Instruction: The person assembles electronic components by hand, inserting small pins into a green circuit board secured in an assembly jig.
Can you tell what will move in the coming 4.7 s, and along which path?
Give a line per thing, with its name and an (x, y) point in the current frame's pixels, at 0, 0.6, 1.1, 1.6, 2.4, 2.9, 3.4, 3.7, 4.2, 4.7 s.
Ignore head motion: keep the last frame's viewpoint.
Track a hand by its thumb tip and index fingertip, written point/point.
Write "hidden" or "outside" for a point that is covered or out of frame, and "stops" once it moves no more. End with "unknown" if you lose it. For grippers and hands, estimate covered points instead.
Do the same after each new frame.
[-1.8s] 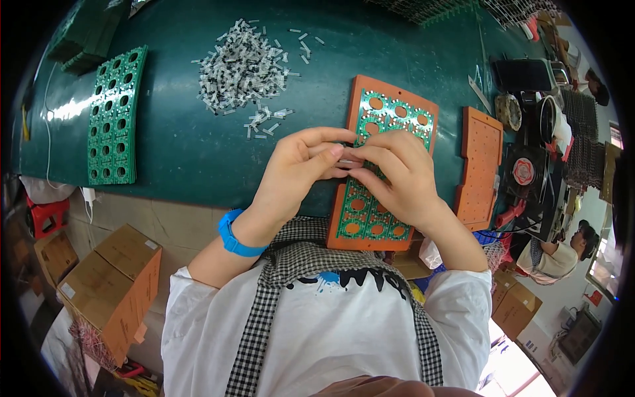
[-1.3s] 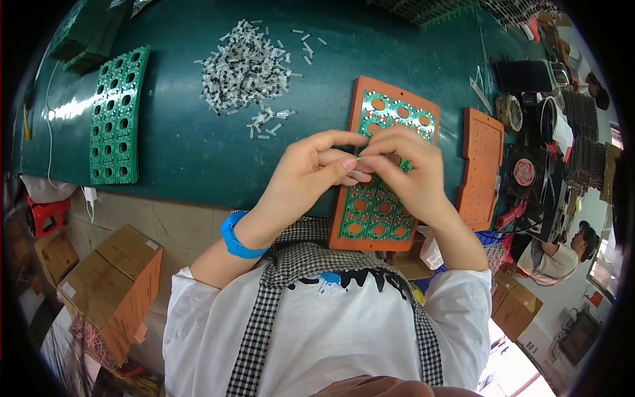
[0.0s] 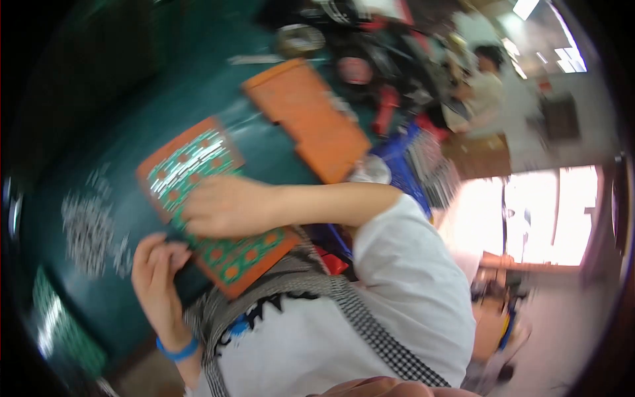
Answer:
left hand: (160, 249)/(158, 234) (162, 241)/(158, 222) (175, 253)/(180, 247) (166, 249)/(167, 246) (185, 252)/(173, 236) unknown
right hand: (208, 231)/(201, 223) (172, 241)/(171, 234) (217, 220)/(213, 212) (226, 233)/(222, 229) (225, 235)/(218, 230) (229, 238)/(221, 232) (233, 238)/(219, 234) (228, 236)/(220, 232) stops

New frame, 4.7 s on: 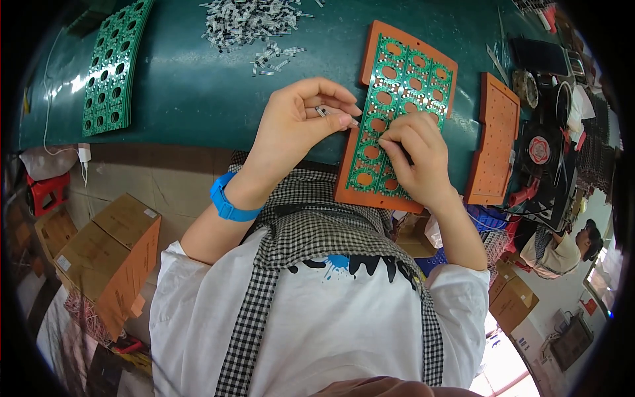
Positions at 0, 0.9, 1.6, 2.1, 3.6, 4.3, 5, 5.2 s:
small bunch of white and black pins: (318, 106) (309, 100) (365, 142) (360, 141) hidden hidden hidden hidden
right hand: (385, 142)/(389, 137) (382, 171)/(384, 165) (381, 176)/(383, 167) (380, 171)/(383, 165) (409, 173)/(412, 167) (401, 174)/(404, 168) stops

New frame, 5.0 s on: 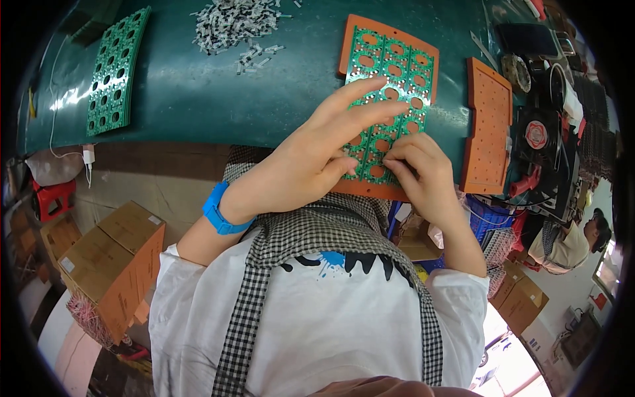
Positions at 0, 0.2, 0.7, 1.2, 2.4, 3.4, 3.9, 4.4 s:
left hand: (345, 162)/(402, 109) (345, 158)/(398, 109) (351, 165)/(406, 123) (372, 202)/(430, 148) (323, 96)/(318, 88) (270, 61)/(263, 60) (343, 100)/(348, 77) (351, 105)/(355, 92)
right hand: (390, 163)/(393, 158) (390, 163)/(393, 158) (388, 173)/(387, 163) (378, 192)/(375, 184) (386, 144)/(386, 120) (396, 113)/(403, 108) (375, 126)/(378, 97) (381, 116)/(385, 107)

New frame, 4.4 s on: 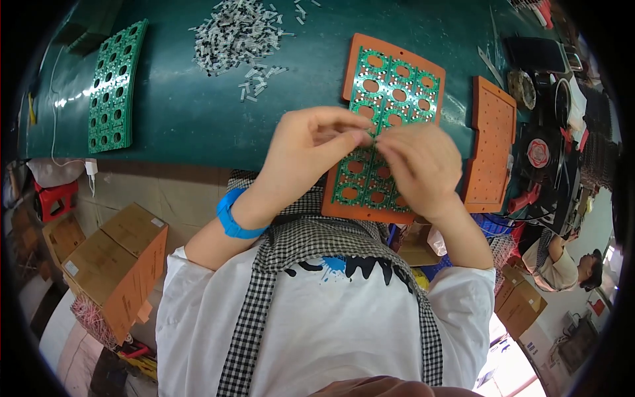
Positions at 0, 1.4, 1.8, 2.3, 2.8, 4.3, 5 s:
left hand: (355, 132)/(360, 118) (303, 102)/(307, 94) (321, 110)/(323, 91) (346, 125)/(350, 96) (295, 91)/(287, 67) (278, 85)/(269, 65) (317, 93)/(318, 71)
right hand: (385, 143)/(390, 135) (406, 113)/(410, 109) (405, 114)/(410, 110) (401, 127)/(404, 110) (418, 94)/(420, 90) (422, 67)/(423, 65) (415, 75)/(415, 67)

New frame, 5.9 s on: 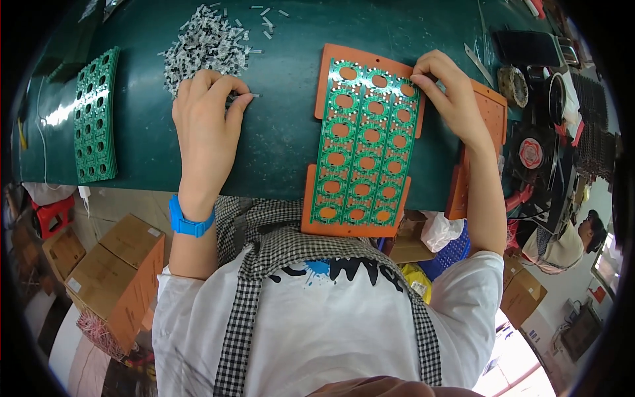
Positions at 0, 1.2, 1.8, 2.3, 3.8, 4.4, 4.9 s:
left hand: (246, 97)/(241, 90) (256, 98)/(248, 85) (281, 113)/(281, 106) (306, 137)/(310, 119) (338, 158)/(346, 137) (341, 160)/(348, 138) (345, 166)/(351, 135)
right hand: (416, 78)/(419, 75) (422, 103)/(422, 99) (416, 102)/(418, 98) (416, 103)/(419, 98) (418, 108)/(420, 102) (418, 109)/(420, 102) (407, 124)/(407, 110)

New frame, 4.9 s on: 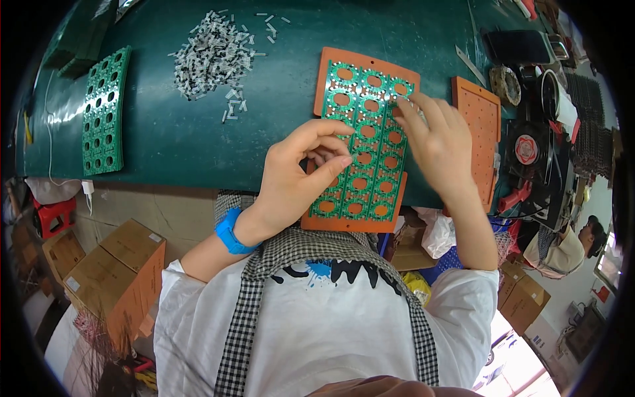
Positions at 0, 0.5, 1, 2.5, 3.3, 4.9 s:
left hand: (345, 161)/(350, 132) (271, 113)/(247, 89) (238, 98)/(235, 96) (241, 103)/(239, 102) (272, 123)/(274, 113) (329, 169)/(333, 138)
right hand: (404, 123)/(404, 109) (411, 128)/(410, 125) (408, 129)/(411, 125) (403, 153)/(406, 147) (401, 152)/(405, 147) (399, 162)/(401, 149)

